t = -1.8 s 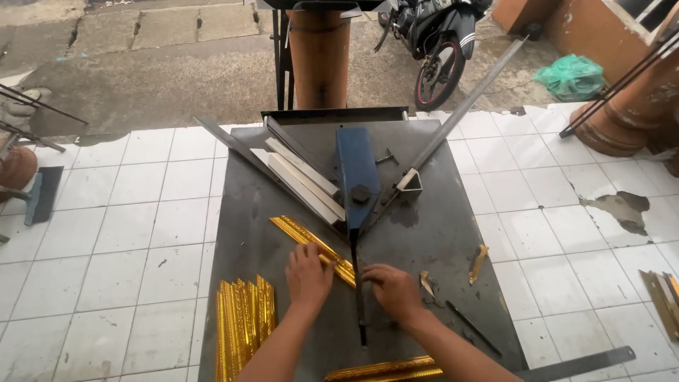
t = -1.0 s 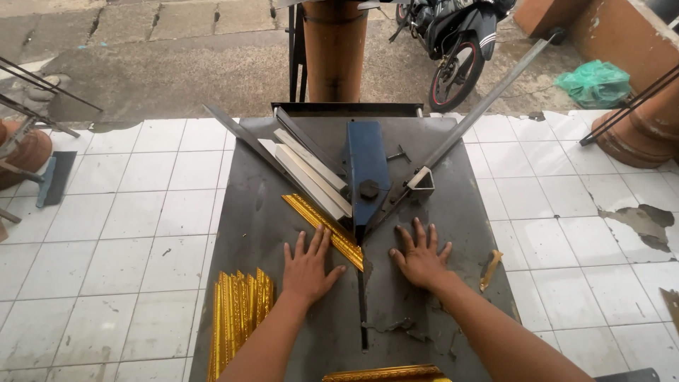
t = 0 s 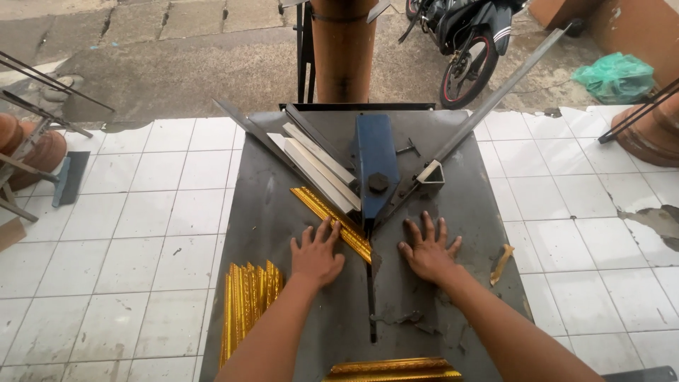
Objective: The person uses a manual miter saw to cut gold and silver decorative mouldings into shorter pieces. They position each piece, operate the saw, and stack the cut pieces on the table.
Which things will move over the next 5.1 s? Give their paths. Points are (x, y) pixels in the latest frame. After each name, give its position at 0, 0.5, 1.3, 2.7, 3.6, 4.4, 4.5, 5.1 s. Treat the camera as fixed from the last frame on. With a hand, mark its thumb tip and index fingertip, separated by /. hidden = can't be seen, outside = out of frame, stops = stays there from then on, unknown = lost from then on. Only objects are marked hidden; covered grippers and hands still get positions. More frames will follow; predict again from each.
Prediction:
gold moulding piece: (333, 223) (332, 211) (325, 281) (398, 235) (398, 236) (400, 232) (399, 223) (400, 217)
left hand: (335, 256)/(337, 223) (336, 247)/(337, 213) (340, 298)/(332, 272) (324, 268)/(324, 243) (324, 268)/(324, 243) (324, 266)/(326, 241) (324, 257)/(327, 233) (324, 253)/(326, 228)
right hand: (401, 242)/(407, 222) (400, 231)/(405, 212) (404, 332)/(421, 336) (396, 256)/(404, 231) (402, 252)/(402, 230) (424, 244)/(404, 225) (424, 237)/(403, 219) (418, 234)/(403, 215)

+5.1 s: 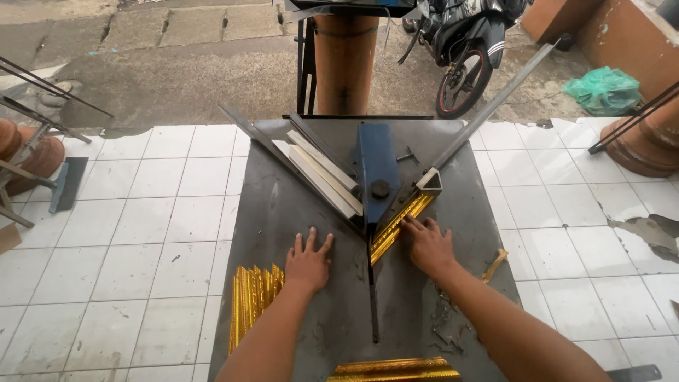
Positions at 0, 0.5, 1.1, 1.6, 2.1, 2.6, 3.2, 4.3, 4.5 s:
gold moulding piece: (401, 226) (405, 263) stops
black pen: hidden hidden (466, 335) (466, 339) (448, 364) (456, 377) stops
bunch of moulding offcut scraps: (447, 327) (447, 327) (447, 327) (447, 327) (447, 327) (469, 316) (479, 323) (553, 231) (524, 214)
left hand: (327, 261)/(330, 237) (354, 329)/(361, 307) (335, 338)/(349, 338) (369, 348)/(357, 327) (370, 358)/(352, 352) (399, 321)/(394, 313) (444, 317)/(444, 301) (516, 272)/(501, 245) (519, 254)/(509, 251)
right hand: (419, 243)/(403, 224) (427, 283)/(406, 256) (447, 365)/(470, 326) (480, 352)/(481, 335) (475, 379)/(469, 375) (440, 342)/(418, 322) (451, 347)/(440, 290) (529, 212)/(536, 230) (511, 196)/(513, 213)

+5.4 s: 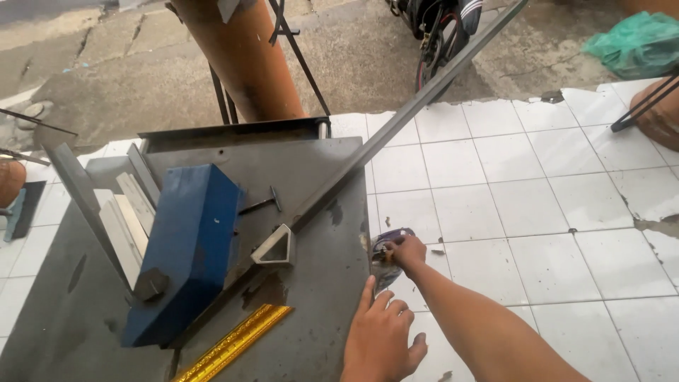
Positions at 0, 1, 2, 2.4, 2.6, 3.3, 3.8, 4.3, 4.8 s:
gold moulding piece: (233, 343) (233, 343) (233, 343) (233, 343) (233, 343) (233, 343) outside outside outside
left hand: (424, 336)/(407, 323) (422, 292)/(415, 277) unknown
right hand: (385, 242)/(389, 245) (419, 230)/(435, 215) unknown

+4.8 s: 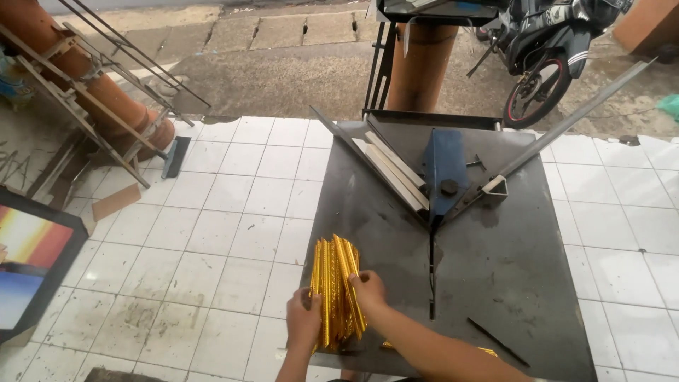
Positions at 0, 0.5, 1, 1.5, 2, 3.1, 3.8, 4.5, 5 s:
gold moulding piece: (349, 281) (367, 281) hidden hidden hidden hidden hidden hidden hidden
gold moulding piece: (440, 350) (433, 353) (418, 262) (405, 229) (401, 218) (403, 209) (403, 210) (415, 241) (443, 239)
left hand: (317, 298)/(311, 291) (380, 298)/(381, 285) (434, 260)/(422, 262) (412, 244)/(396, 233) (417, 260)/(411, 222) (402, 239)/(411, 215) (405, 245)/(413, 216) (427, 248)/(431, 241) (433, 244)/(433, 237)
right hand: (354, 276)/(358, 279) (414, 352)/(406, 325) (429, 267)/(429, 258) (434, 257)/(441, 257) (467, 261)/(487, 245) (466, 251)/(485, 235) (464, 256)/(486, 239) (463, 246)/(457, 252) (500, 253)/(506, 273)

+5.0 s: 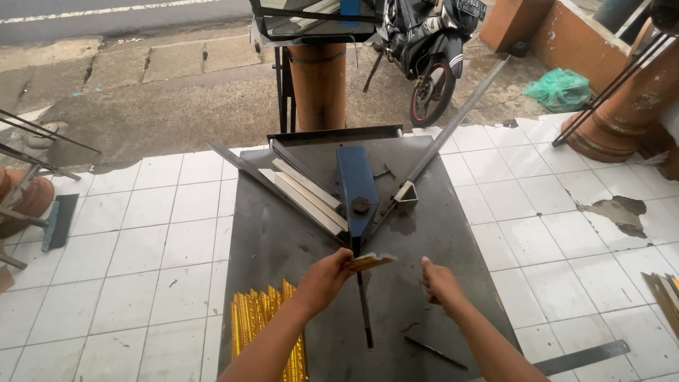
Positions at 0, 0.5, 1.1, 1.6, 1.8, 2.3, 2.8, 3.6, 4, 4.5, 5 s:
gold moulding piece: (364, 262) (384, 293) (378, 247) (384, 240) (383, 236) (378, 214) (385, 239) (448, 289) (437, 278) (288, 334) hidden
bundle of gold moulding pieces: (265, 330) (265, 330) (265, 330) (265, 330) (265, 330) (265, 330) (265, 330) (265, 330) (265, 330) (278, 337) (289, 340)
left hand: (354, 270)/(353, 262) (363, 276)/(362, 275) (320, 278)/(327, 258) (314, 283)/(328, 259) (313, 279)/(327, 255) (309, 253)/(325, 232) (330, 278)/(328, 261) (365, 288)/(364, 280) (404, 299)/(397, 288) (262, 325)/(227, 339) (273, 313)/(250, 336)
right hand: (421, 260)/(430, 280) (394, 263)/(388, 276) (374, 265)/(379, 244) (390, 259)/(384, 236) (396, 254)/(383, 233) (394, 234)/(379, 213) (397, 261)/(384, 238) (436, 287)/(448, 268) (438, 263)/(439, 264) (291, 324)/(290, 315) (274, 318)/(308, 315)

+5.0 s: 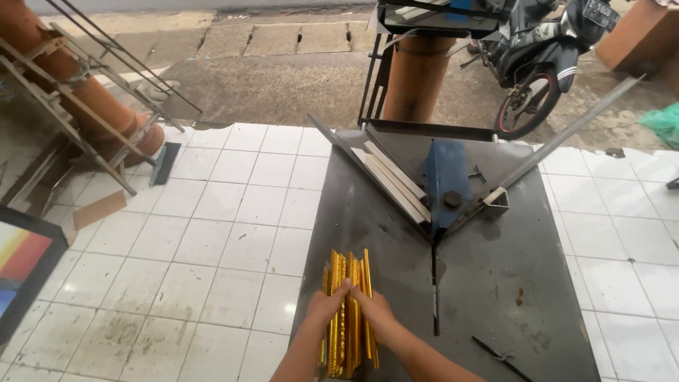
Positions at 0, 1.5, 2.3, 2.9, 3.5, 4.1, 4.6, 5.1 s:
bundle of gold moulding pieces: (347, 311) outside outside outside outside outside outside outside
left hand: (350, 279)/(322, 295) outside outside outside outside outside outside outside
right hand: (350, 284)/(375, 291) outside outside outside outside outside outside outside

